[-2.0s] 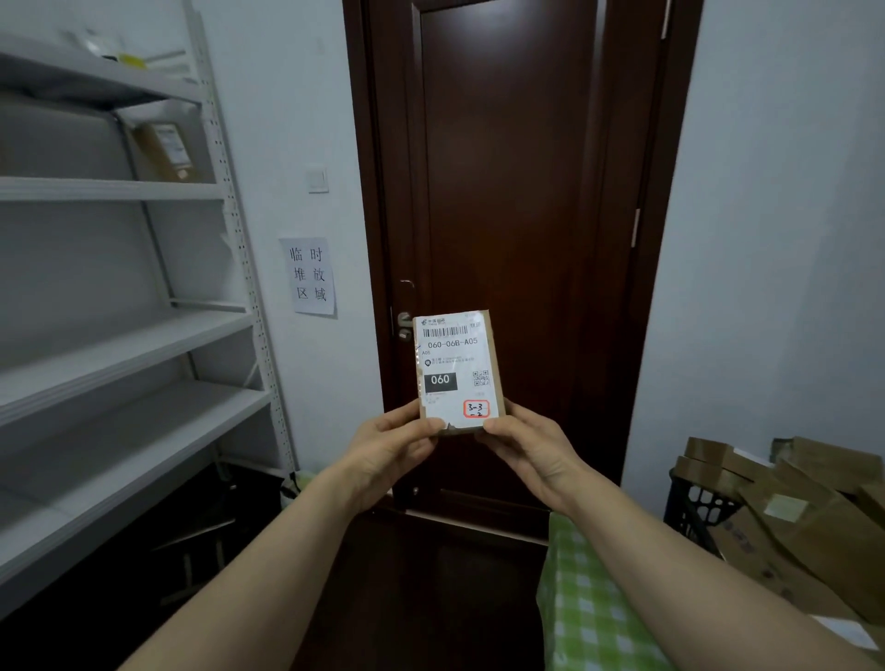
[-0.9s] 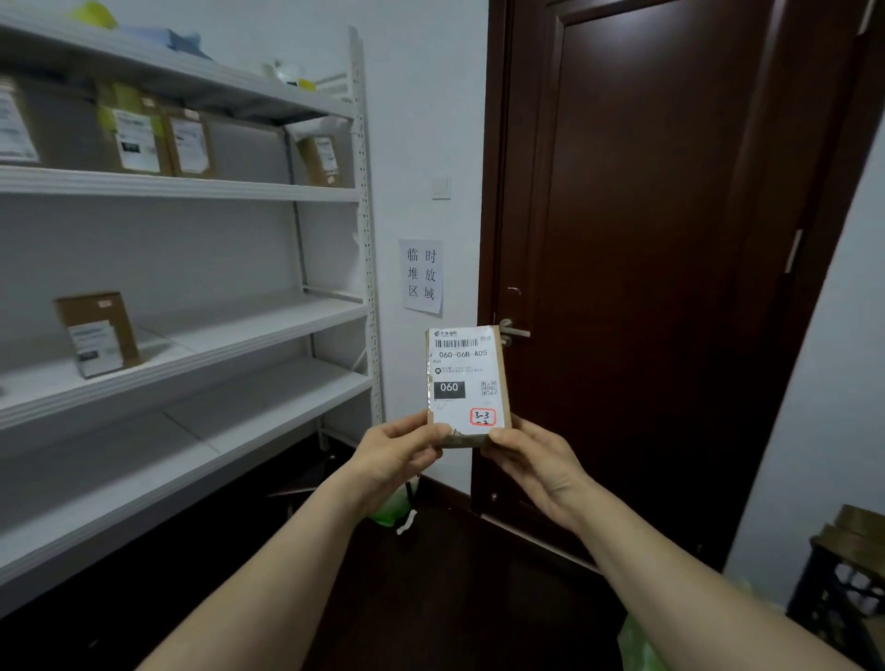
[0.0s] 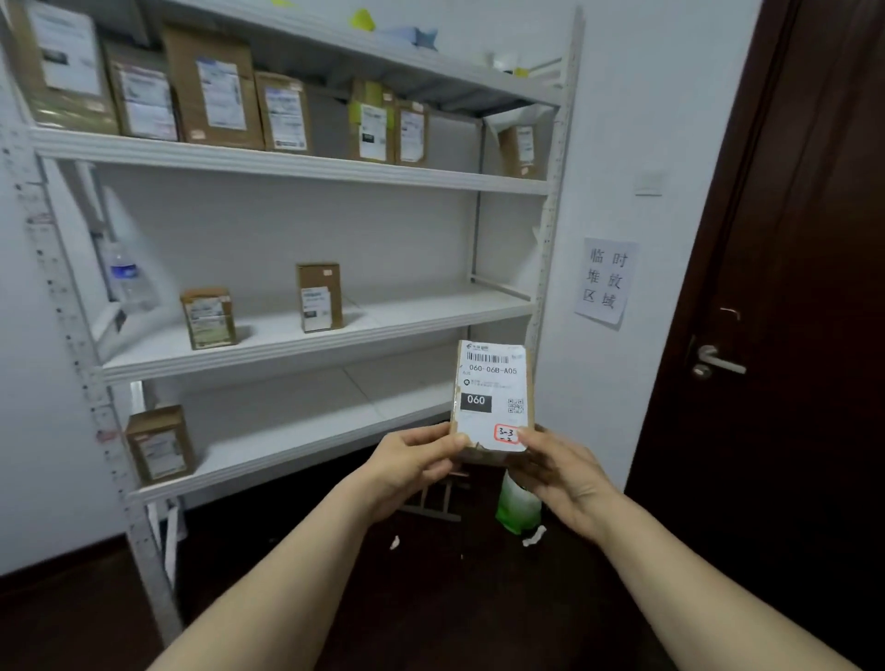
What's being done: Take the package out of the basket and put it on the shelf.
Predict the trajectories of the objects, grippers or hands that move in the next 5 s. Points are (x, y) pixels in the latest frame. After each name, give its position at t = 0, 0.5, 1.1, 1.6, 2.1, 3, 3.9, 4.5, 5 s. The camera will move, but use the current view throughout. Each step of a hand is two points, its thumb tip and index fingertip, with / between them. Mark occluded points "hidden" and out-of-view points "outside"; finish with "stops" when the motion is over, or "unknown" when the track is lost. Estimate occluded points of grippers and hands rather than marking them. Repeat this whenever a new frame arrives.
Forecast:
small box with 060 label: (491, 400) (413, 382) (418, 352) (390, 354) (340, 371) (247, 413) (211, 440) stops
left hand: (468, 444)/(468, 431) (390, 416)/(394, 409) (414, 370)/(412, 370) (386, 372)/(384, 370) (332, 396)/(338, 385) (225, 449)/(217, 443) (213, 474)/(212, 453) (254, 416)/(260, 405) (374, 412)/(386, 410)
right hand: (516, 436)/(507, 426) (428, 418)/(422, 403) (433, 371)/(430, 361) (406, 372)/(401, 363) (354, 386)/(349, 380) (259, 426)/(262, 407) (223, 455)/(225, 436) (277, 413)/(284, 407) (396, 423)/(409, 425)

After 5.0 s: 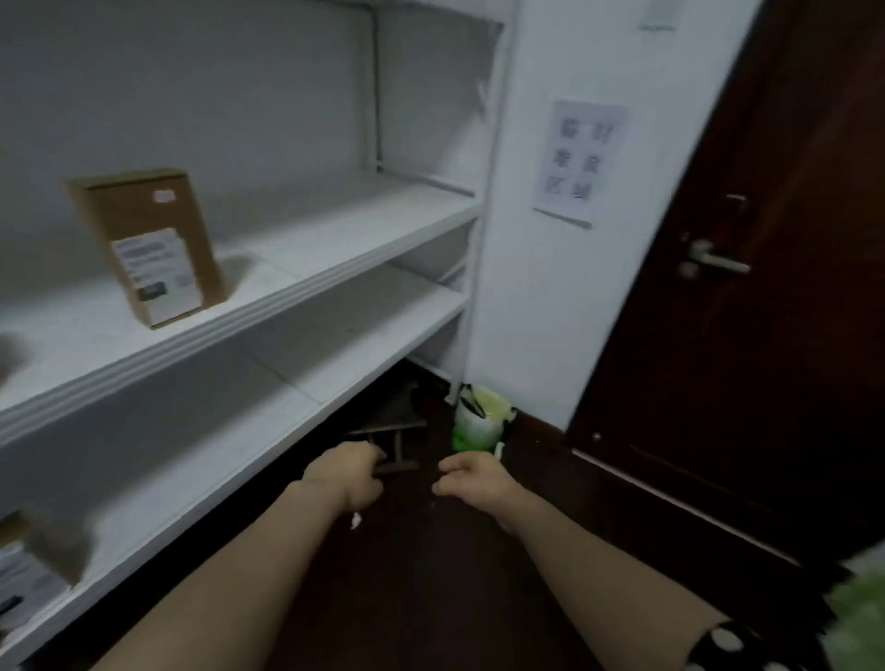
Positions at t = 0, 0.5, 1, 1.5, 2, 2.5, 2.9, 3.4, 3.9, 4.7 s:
left hand: (379, 479)/(388, 458) outside outside outside outside outside outside outside outside outside
right hand: (431, 492)/(438, 474) outside outside outside outside outside outside outside outside outside

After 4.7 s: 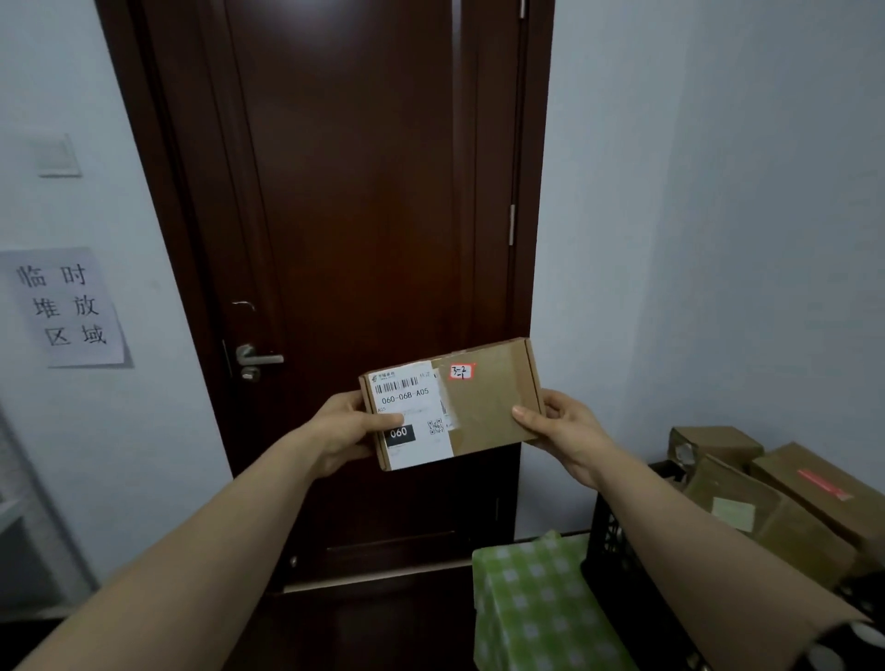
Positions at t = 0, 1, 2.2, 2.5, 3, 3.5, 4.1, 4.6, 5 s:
flat wide cardboard box: (451, 404) (174, 527) hidden hidden hidden hidden hidden hidden hidden
left hand: (401, 426)/(400, 406) (83, 552)/(75, 527) unknown
right hand: (512, 412)/(518, 395) (264, 519)/(274, 482) unknown

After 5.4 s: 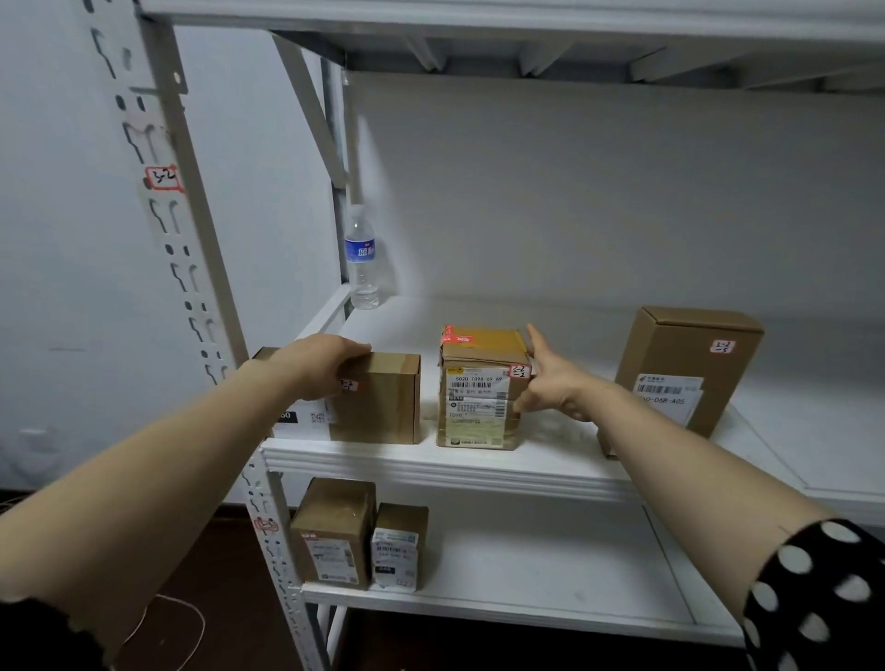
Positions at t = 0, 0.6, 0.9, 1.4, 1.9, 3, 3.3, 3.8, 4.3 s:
flat wide cardboard box: (343, 397) (344, 401) (344, 401) (330, 407) (398, 489) hidden hidden hidden hidden
yellow-topped box with green label: (483, 387) (463, 387) (464, 388) (462, 391) (462, 391) hidden hidden hidden hidden
left hand: (346, 381)/(372, 339) (341, 380)/(372, 345) (343, 383)/(372, 339) (413, 417)/(427, 344) outside unknown
right hand: (523, 413)/(530, 328) (467, 426)/(497, 324) (476, 413)/(506, 325) (508, 449)/(576, 376) outside unknown

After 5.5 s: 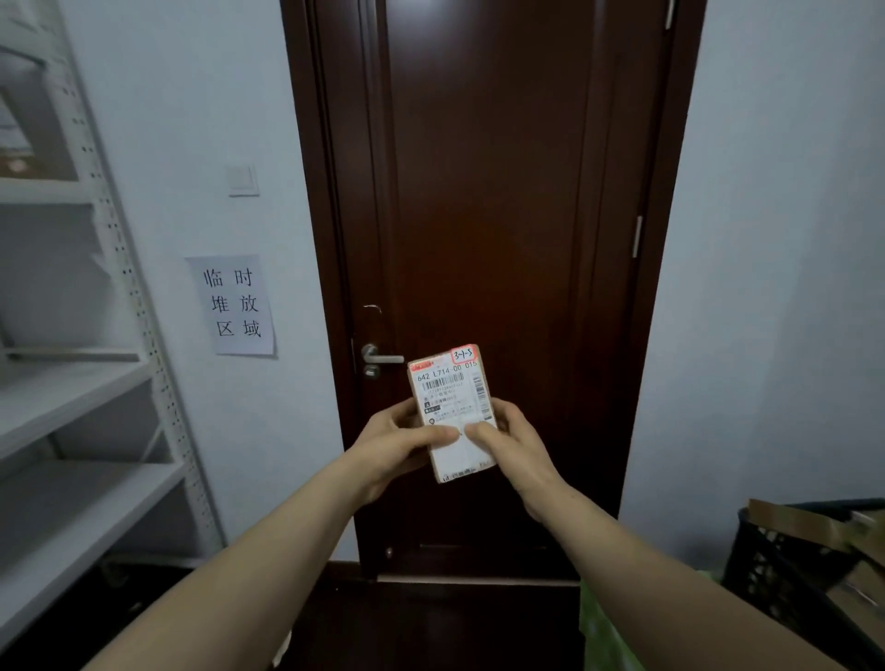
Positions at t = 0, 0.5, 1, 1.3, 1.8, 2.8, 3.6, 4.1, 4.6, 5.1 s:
small box with red-and-white label: (454, 412) (433, 426) (414, 436) (405, 439) (334, 441) hidden hidden hidden hidden outside
left hand: (456, 436)/(450, 407) (431, 452)/(427, 416) (411, 460)/(410, 421) (403, 463)/(401, 424) (337, 466)/(339, 429) unknown
right hand: (465, 430)/(475, 399) (434, 443)/(467, 396) (418, 451)/(446, 405) (408, 456)/(432, 412) (347, 459)/(372, 414) unknown

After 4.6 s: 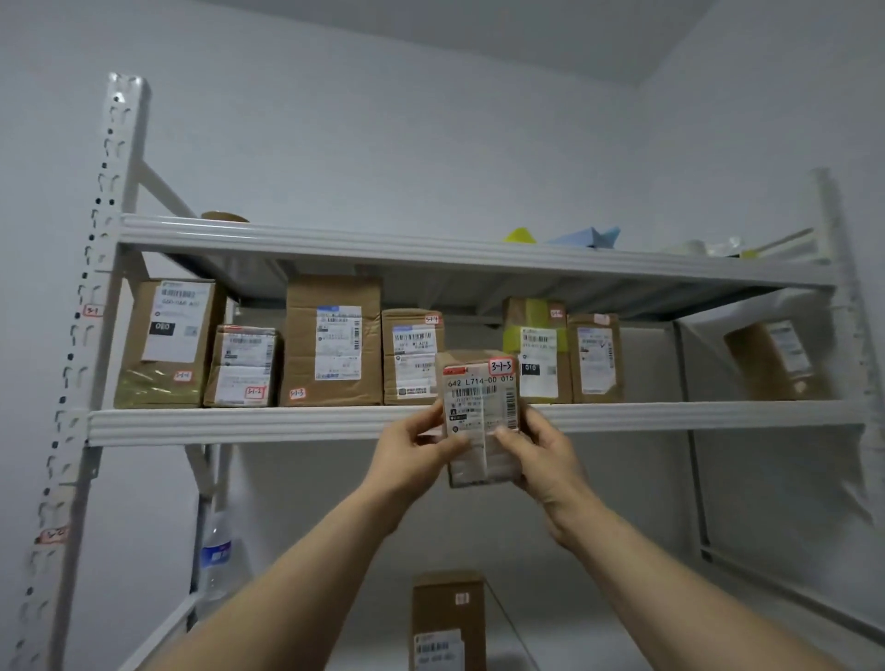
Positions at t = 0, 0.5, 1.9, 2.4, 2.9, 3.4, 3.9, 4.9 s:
small box with red-and-white label: (480, 418) (523, 357) (470, 368) (473, 371) (473, 371) hidden hidden hidden
left hand: (467, 442)/(463, 405) (476, 388)/(493, 371) (408, 420)/(422, 403) (427, 446)/(428, 410) outside unknown
right hand: (493, 432)/(490, 405) (494, 386)/(566, 345) (454, 400)/(485, 377) (496, 445)/(525, 392) outside unknown

